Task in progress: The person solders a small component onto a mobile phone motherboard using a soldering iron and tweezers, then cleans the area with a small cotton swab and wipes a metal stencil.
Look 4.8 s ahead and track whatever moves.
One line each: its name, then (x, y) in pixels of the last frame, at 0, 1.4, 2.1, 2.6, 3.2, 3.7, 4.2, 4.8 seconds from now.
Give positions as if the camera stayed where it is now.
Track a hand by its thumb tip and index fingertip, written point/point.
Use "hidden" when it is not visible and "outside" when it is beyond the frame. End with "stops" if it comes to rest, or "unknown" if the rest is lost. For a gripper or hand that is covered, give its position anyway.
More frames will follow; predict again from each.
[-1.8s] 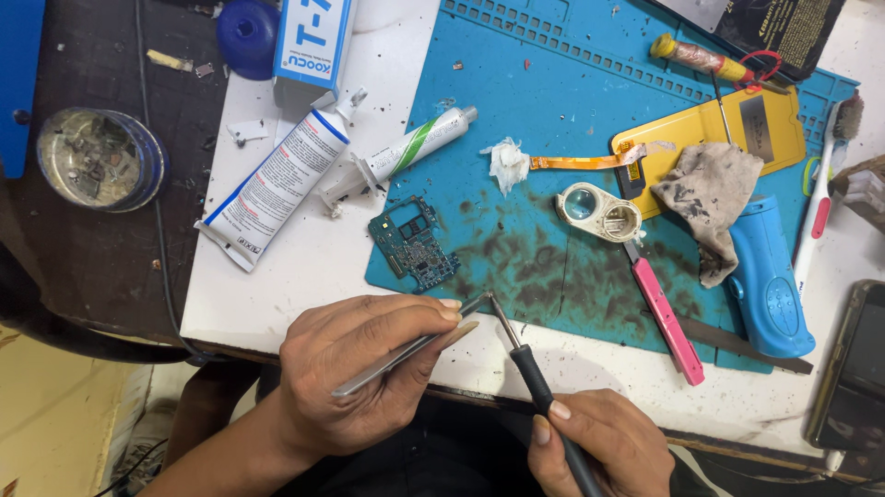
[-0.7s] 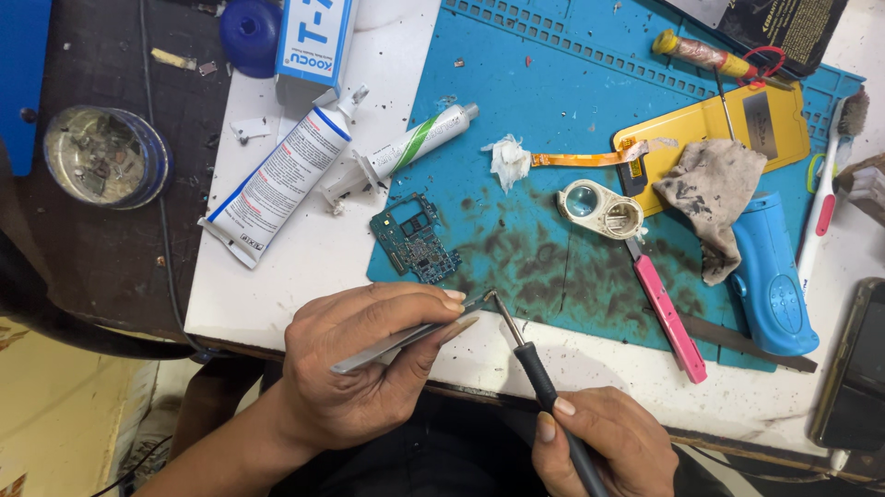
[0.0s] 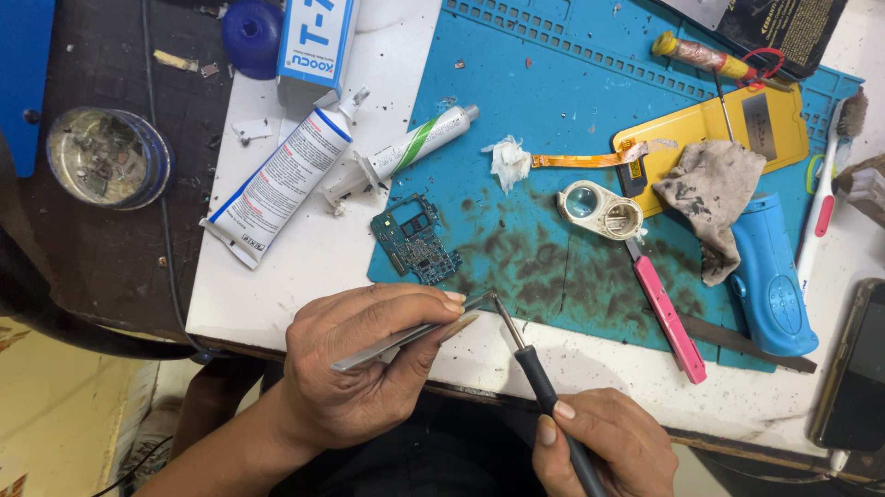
metal tweezers: (407, 337) (409, 339) (402, 302) (401, 286) (404, 293) (409, 285) stops
left hand: (453, 329)/(451, 306) (455, 335)/(448, 307) (440, 312)/(447, 280) (436, 300)/(446, 275) stops

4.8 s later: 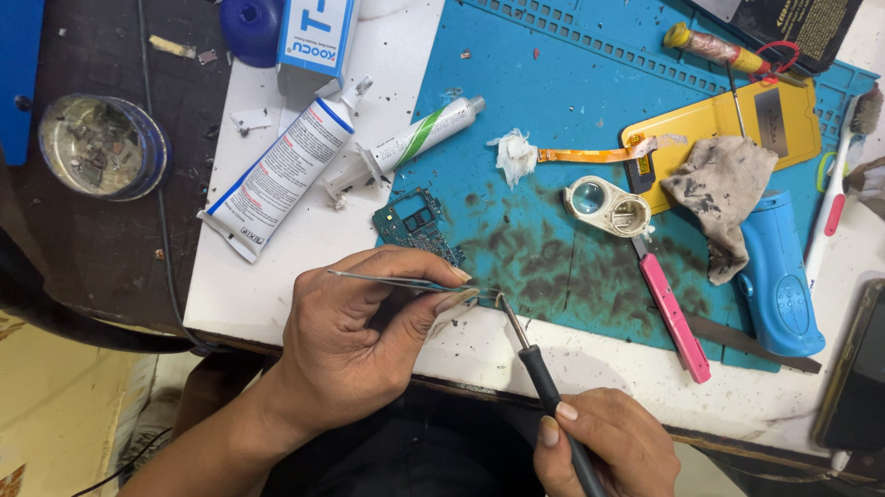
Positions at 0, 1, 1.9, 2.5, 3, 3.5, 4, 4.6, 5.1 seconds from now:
black-handled soldering iron: (549, 395) (558, 398) (568, 392) (623, 488) outside hidden hidden hidden hidden
metal tweezers: (407, 282) (404, 286) (384, 286) (293, 426) outside outside outside outside (695, 482)
tiny metal phone component: (499, 293) (503, 292) (497, 316) stops
left hand: (443, 299)/(453, 274) (446, 301)/(453, 276) (438, 301)/(436, 265) (349, 404)/(313, 397) outside outside/(251, 496) outside/(290, 495) outside (436, 392)/(440, 368)
right hand: (548, 413)/(567, 407) (556, 414)/(577, 409) (564, 411)/(591, 400) (601, 449)/(618, 436) outside unknown

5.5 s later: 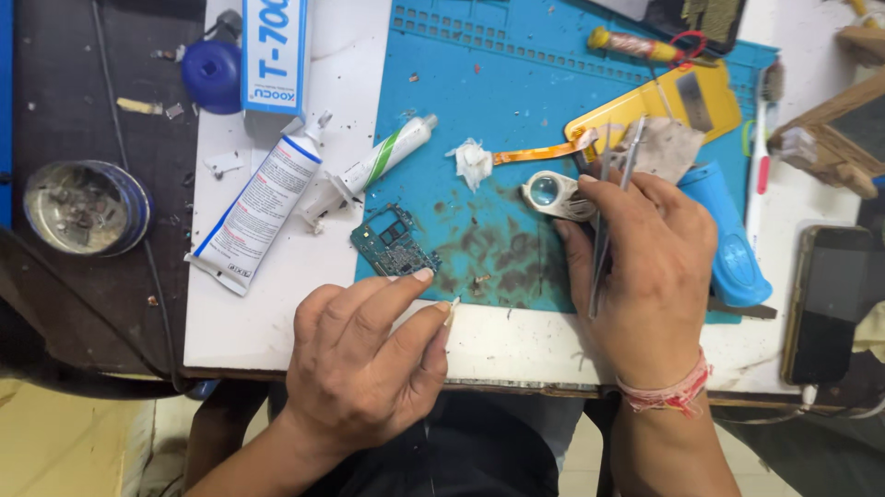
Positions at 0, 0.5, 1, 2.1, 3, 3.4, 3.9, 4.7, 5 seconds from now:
metal tweezers: (608, 221) (579, 333) (554, 328) (554, 322) (594, 360) (577, 338) (571, 342) (534, 339) (535, 336)
white folding magnifier loupe: (560, 196) (514, 306) (494, 306) (492, 303) (555, 255) stops
left hand: (443, 331)/(437, 305) (444, 329)/(446, 291) (443, 333)/(451, 283) (445, 329)/(452, 282) (434, 336)/(441, 293) (429, 337)/(434, 293) (429, 334)/(436, 289) (431, 331)/(431, 286) (430, 329)/(429, 285)
right hand: (563, 230)/(589, 182) (514, 321)/(556, 290) (486, 328)/(535, 303) (490, 327)/(534, 299) (573, 358)/(598, 319) (531, 333)/(543, 303) (526, 328)/(534, 307) (498, 293)/(519, 284) (499, 292)/(523, 283)

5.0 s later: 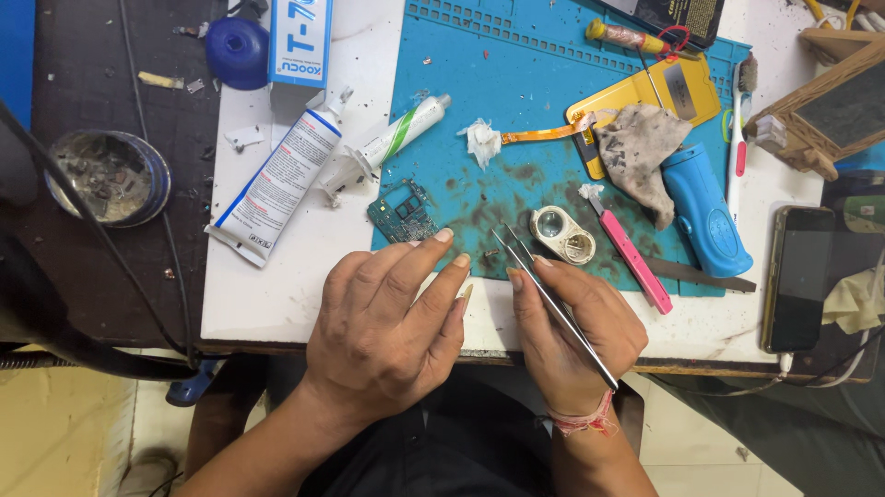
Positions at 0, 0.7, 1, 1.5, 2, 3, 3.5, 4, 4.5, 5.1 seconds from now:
metal tweezers: (557, 308) (568, 306) (572, 307) (580, 310) (579, 312) (648, 370) (637, 318) (651, 333) (680, 266) (647, 315)
white folding magnifier loupe: (563, 235) (563, 235) (563, 235) (563, 235) (563, 235) (592, 257) (588, 263) (603, 277) (659, 200) (648, 207)
left hand: (460, 302)/(461, 258) (472, 307)/(471, 258) (513, 343)/(497, 241) (521, 335)/(490, 235) (522, 333)/(492, 235) (490, 245)/(485, 230) (493, 279)/(483, 259) (478, 267)/(471, 212) (489, 266)/(446, 173) (475, 266)/(438, 195)
right hand: (521, 270)/(545, 259) (528, 272)/(552, 261) (528, 275)/(553, 261) (533, 275)/(559, 261) (533, 276)/(559, 262) (602, 317)/(618, 290) (581, 297)/(628, 266) (602, 307)/(657, 280) (663, 235)/(689, 214) (610, 274)/(641, 242)

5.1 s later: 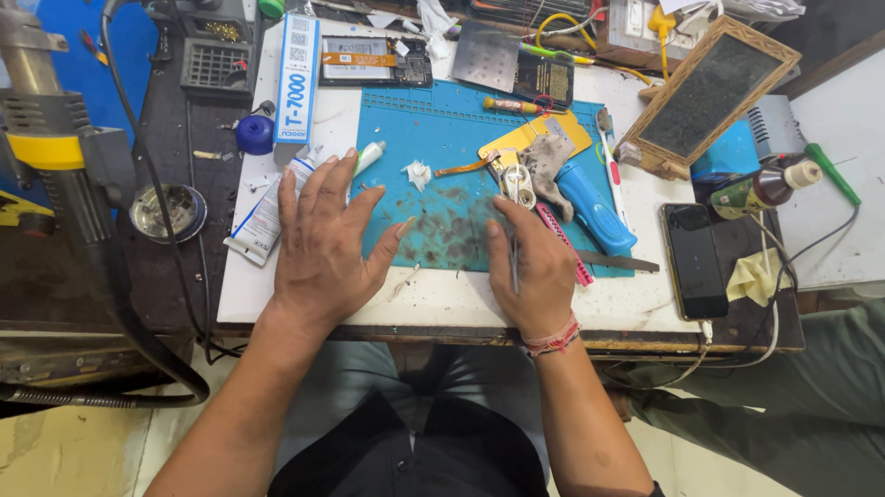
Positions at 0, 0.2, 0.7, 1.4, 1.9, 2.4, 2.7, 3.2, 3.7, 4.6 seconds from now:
metal tweezers: (513, 242) (557, 315) hidden hidden hidden hidden hidden hidden (462, 111) (462, 111)
white folding magnifier loupe: (519, 185) (519, 185) (519, 185) (519, 185) (519, 185) (519, 185) (519, 185) (499, 118) (484, 100) (465, 91)
square metal stencil: (487, 55) (487, 55) (487, 55) (487, 55) (460, 72) (533, 99) (456, 254) (416, 99) (417, 125) (433, 163)
left hand: (404, 233)/(377, 193) (408, 235)/(382, 199) (397, 227)/(367, 194) (372, 225)/(353, 192) (406, 266)/(401, 218) (400, 243)/(373, 176) (433, 287)/(424, 176) (434, 165)/(378, 72) (422, 192)/(397, 71) (418, 194)/(414, 95)
right hand: (489, 226)/(498, 200) (531, 262)/(541, 241) (622, 474)/(576, 475) (508, 60)/(507, 37) (435, 103)/(474, 89) (545, 32)/(554, 60) (510, 217)/(504, 230) (492, 176)/(497, 152) (498, 125)/(498, 111) (457, 215)/(459, 127)

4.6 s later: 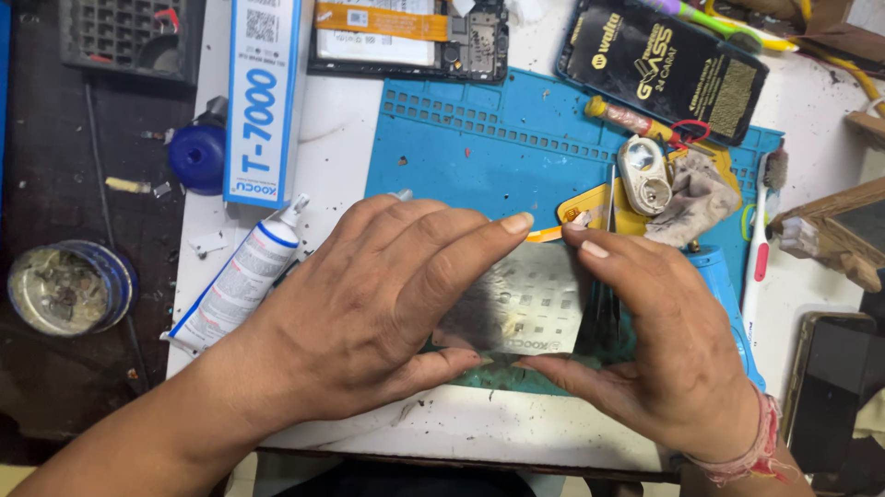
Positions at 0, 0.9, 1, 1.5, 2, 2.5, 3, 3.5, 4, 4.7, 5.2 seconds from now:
square metal stencil: (514, 298) (510, 290) (512, 289) (517, 302) (516, 302) (524, 310) (530, 306) stops
left hand: (478, 362)/(516, 219) (479, 368)/(495, 218) (480, 367)/(490, 216) (492, 380)/(495, 236) (493, 387)/(490, 235) (492, 389)/(506, 253) (492, 401)/(482, 250) (493, 408)/(486, 242) (488, 407)/(481, 239) (484, 400)/(469, 238) (483, 397)/(479, 234)
right hand: (532, 364)/(585, 247) (546, 354)/(534, 325) (550, 355)/(561, 340) (537, 347)/(527, 324) (536, 356)/(562, 352) (526, 373)/(547, 336) (540, 359)/(573, 358) (546, 360)/(573, 365) (550, 364)/(575, 365) (562, 357)/(587, 361) (562, 355)/(591, 359)

